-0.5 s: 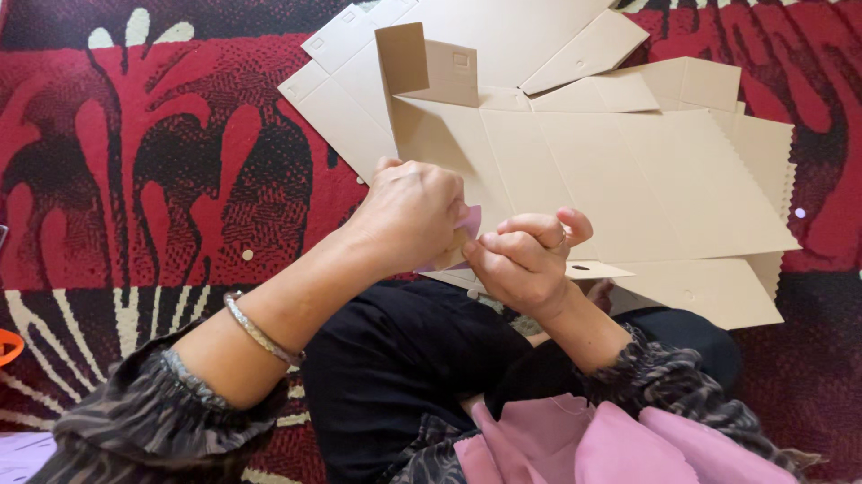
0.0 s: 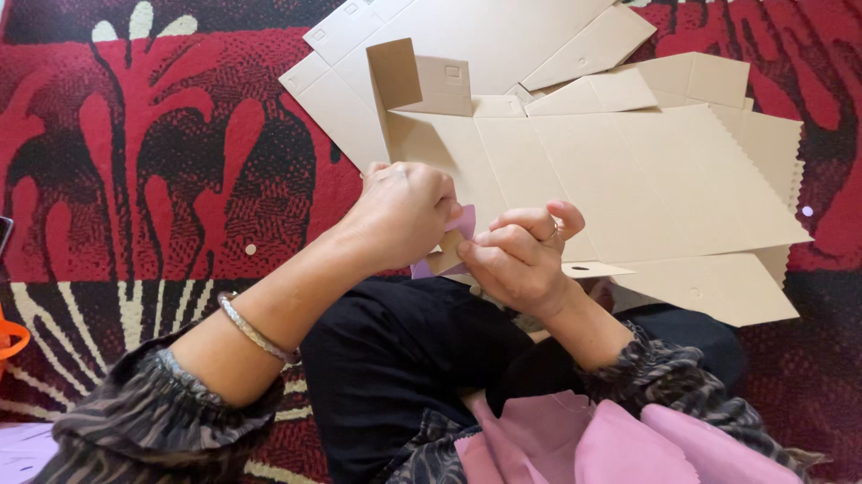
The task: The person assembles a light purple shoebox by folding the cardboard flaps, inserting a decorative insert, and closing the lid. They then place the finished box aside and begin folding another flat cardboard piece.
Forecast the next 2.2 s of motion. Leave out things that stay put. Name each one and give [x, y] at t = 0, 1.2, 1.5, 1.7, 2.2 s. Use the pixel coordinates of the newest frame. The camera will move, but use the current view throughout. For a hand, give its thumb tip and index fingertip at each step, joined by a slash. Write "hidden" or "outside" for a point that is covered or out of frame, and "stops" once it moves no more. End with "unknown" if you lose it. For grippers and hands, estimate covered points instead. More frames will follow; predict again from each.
light purple shoebox blank with tan inside: [566, 190] [552, 195] stops
left hand: [454, 207]/[438, 218] [453, 207]/[443, 220] [449, 209]/[439, 220] [447, 209]/[446, 221] [435, 271]/[449, 238]

